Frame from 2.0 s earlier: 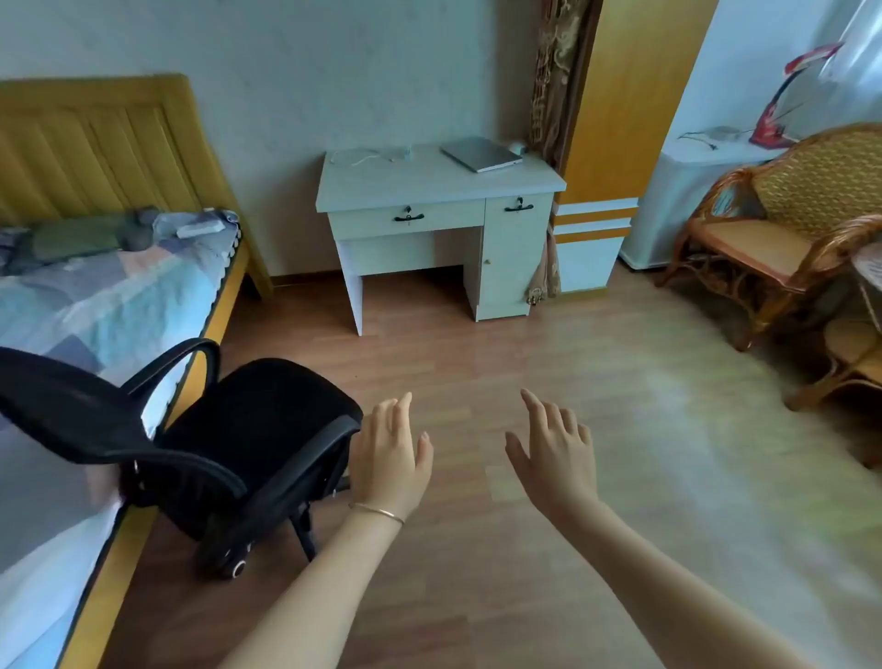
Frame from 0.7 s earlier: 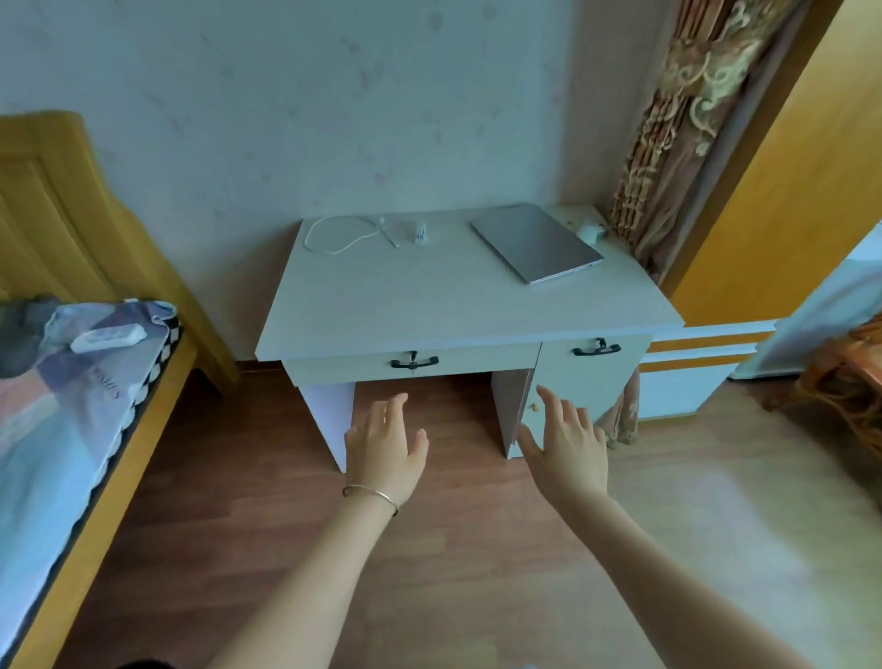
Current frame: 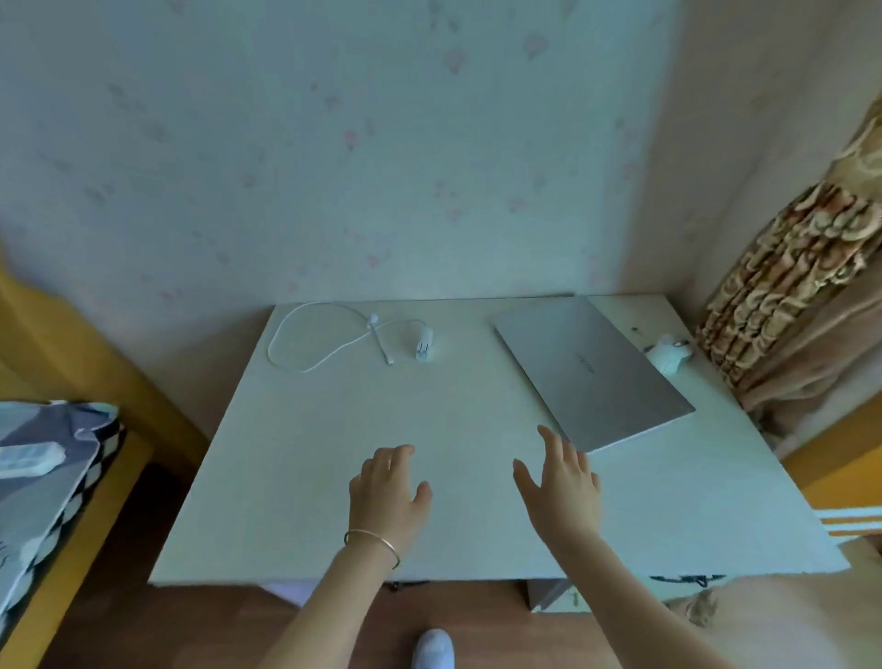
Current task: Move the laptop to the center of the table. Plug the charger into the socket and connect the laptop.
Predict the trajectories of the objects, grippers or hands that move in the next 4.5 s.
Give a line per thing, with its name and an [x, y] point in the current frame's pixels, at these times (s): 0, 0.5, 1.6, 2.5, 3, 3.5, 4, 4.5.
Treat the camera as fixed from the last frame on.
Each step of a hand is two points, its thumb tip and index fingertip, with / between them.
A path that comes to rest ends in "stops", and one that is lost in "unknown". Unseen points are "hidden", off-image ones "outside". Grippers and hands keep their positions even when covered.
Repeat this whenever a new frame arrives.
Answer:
silver Huawei laptop: [590, 370] [590, 370] [560, 393] [443, 450] [444, 451] [448, 451] [451, 444] [451, 444]
left hand: [421, 479]/[410, 445] [532, 360]/[529, 334] [526, 357]/[498, 335] [411, 458]/[369, 428] [412, 480]/[371, 427] [419, 480]/[373, 425] [389, 383]/[359, 359] [352, 364]/[342, 347]
right hand: [518, 456]/[544, 423] [609, 410]/[645, 402] [598, 381]/[653, 388] [470, 451]/[510, 412] [474, 466]/[508, 429] [476, 461]/[512, 427] [434, 378]/[453, 355] [396, 344]/[414, 327]

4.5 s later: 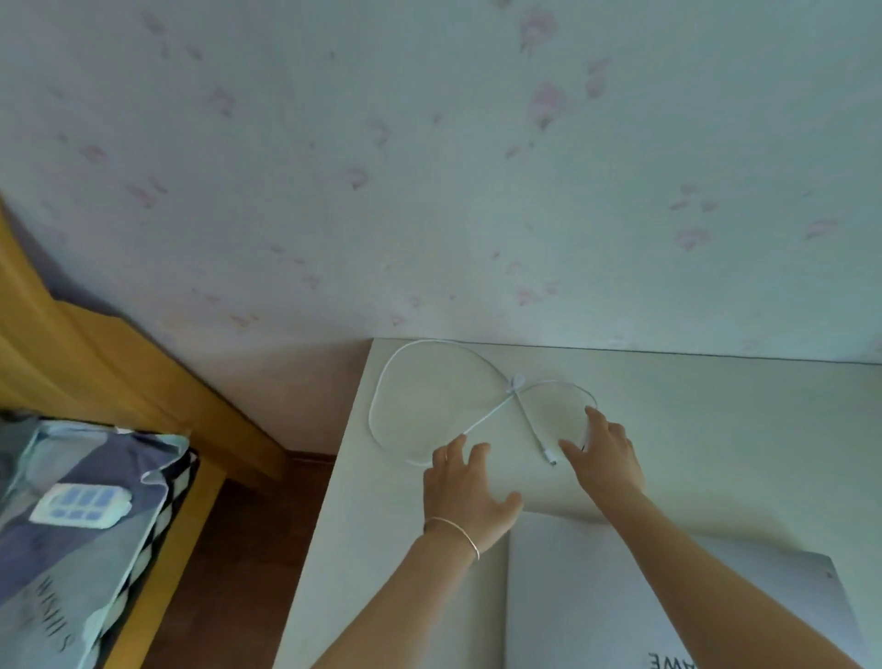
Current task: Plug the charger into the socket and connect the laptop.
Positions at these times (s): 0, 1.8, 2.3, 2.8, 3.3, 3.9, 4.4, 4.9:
white charger with cable: [584, 439] hidden hidden hidden [119, 496] [109, 500] [115, 501] [117, 497]

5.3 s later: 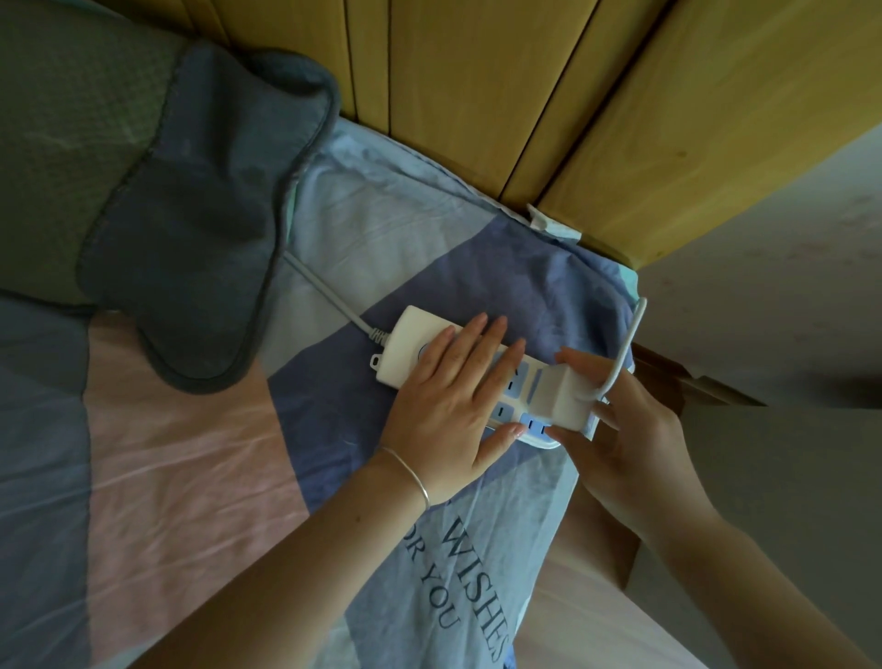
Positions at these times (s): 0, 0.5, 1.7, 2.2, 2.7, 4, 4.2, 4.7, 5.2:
white charger with cable: [564, 396] [571, 385] outside hidden hidden hidden hidden outside outside
right hand: [546, 431]/[560, 359] [557, 429]/[567, 337] outside unknown

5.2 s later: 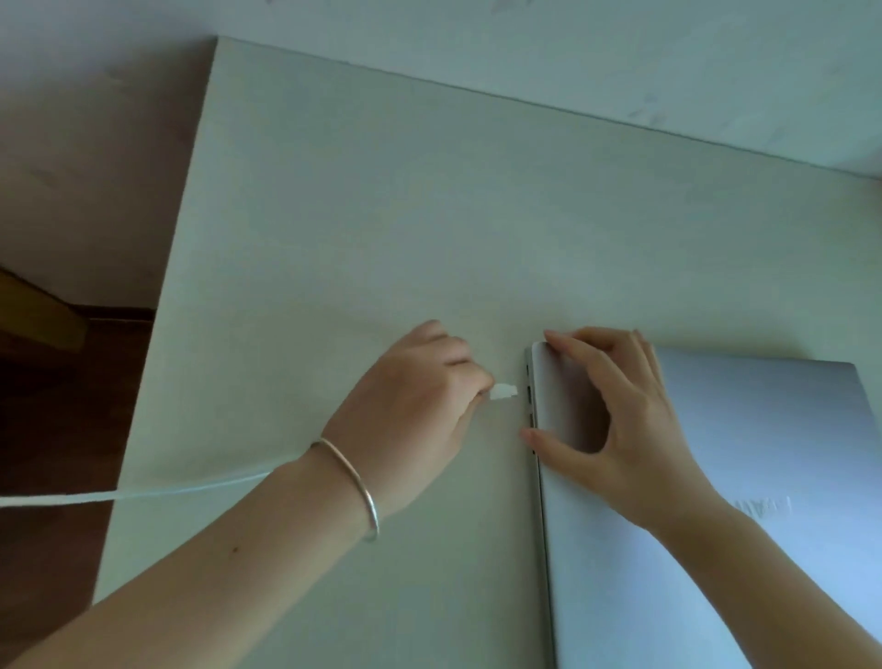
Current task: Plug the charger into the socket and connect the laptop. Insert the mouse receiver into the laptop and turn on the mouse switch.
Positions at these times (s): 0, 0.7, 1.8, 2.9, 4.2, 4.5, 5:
white charger with cable: [234, 481] [236, 470] [243, 462] [413, 438] stops
left hand: [477, 382]/[476, 394] [469, 377]/[480, 377] [489, 367]/[496, 373] [514, 453]/[536, 364] outside outside outside
right hand: [527, 426]/[549, 338] [527, 426]/[546, 336] [527, 428]/[542, 338] [658, 444]/[676, 360] outside outside outside

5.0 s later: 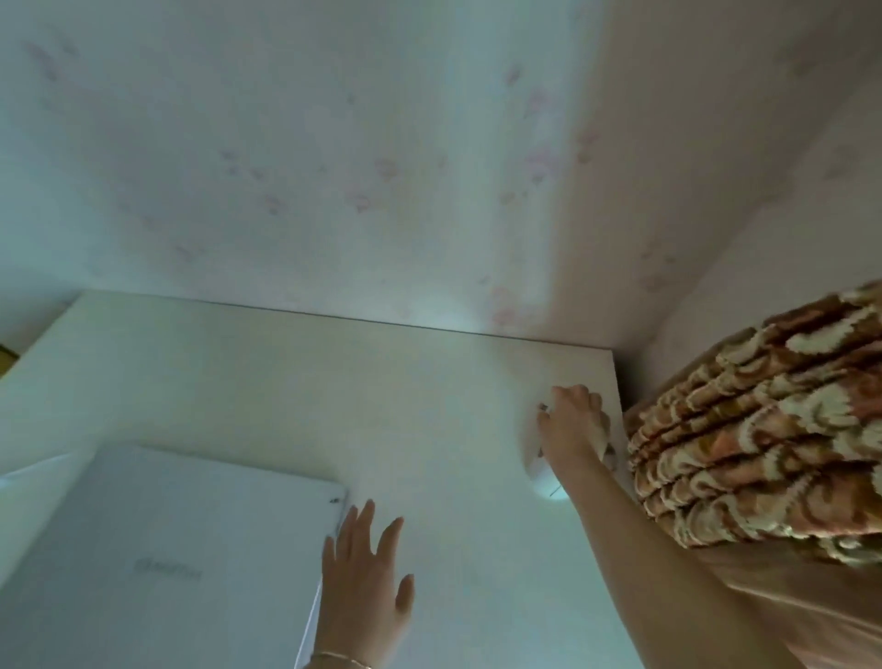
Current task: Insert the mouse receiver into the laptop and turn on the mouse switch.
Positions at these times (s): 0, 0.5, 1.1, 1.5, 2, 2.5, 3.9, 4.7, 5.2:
small USB mouse receiver: [542, 408] [542, 411] [394, 498] [347, 530] stops
white wireless mouse: [551, 473] [551, 473] [551, 473] [551, 473] [551, 473] [551, 473] [551, 473] [587, 461] [517, 499]
left hand: [407, 627]/[399, 544] [358, 619]/[349, 553] [320, 563]/[310, 514] [334, 573]/[325, 505] [331, 574]/[324, 504] [329, 572]/[322, 506] [466, 532]/[470, 460] [568, 466]/[571, 416] [489, 555]/[513, 490]
right hand: [547, 407]/[555, 401] [546, 404]/[553, 406] [397, 508]/[393, 505] [353, 545]/[353, 533] [352, 539]/[358, 533] [356, 536]/[359, 537] [541, 529]/[559, 487] [559, 460]/[602, 438] [496, 503]/[518, 465]

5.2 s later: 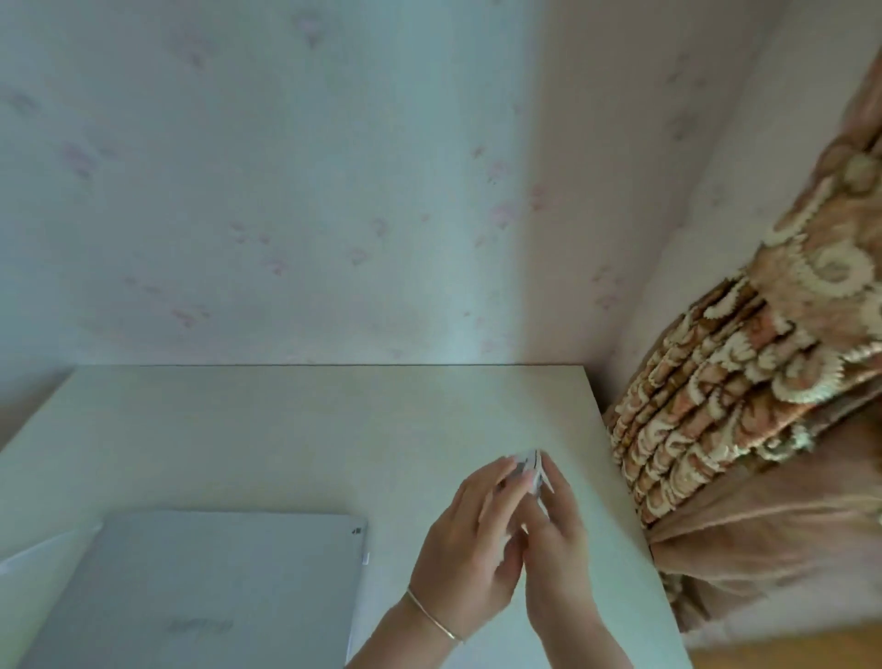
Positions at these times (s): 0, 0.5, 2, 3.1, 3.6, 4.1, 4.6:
white wireless mouse: [531, 480] outside outside [462, 668] [443, 651] outside [414, 622]
left hand: [516, 530]/[529, 463] [404, 634]/[435, 599] outside/[442, 598] [490, 667]/[442, 573] [457, 629]/[439, 563] [404, 644]/[417, 569] outside/[336, 611]
right hand: [513, 489]/[526, 454] [474, 665]/[413, 629] outside/[513, 665] outside/[520, 650] outside/[445, 652] [406, 666]/[444, 577] [397, 636]/[425, 573]

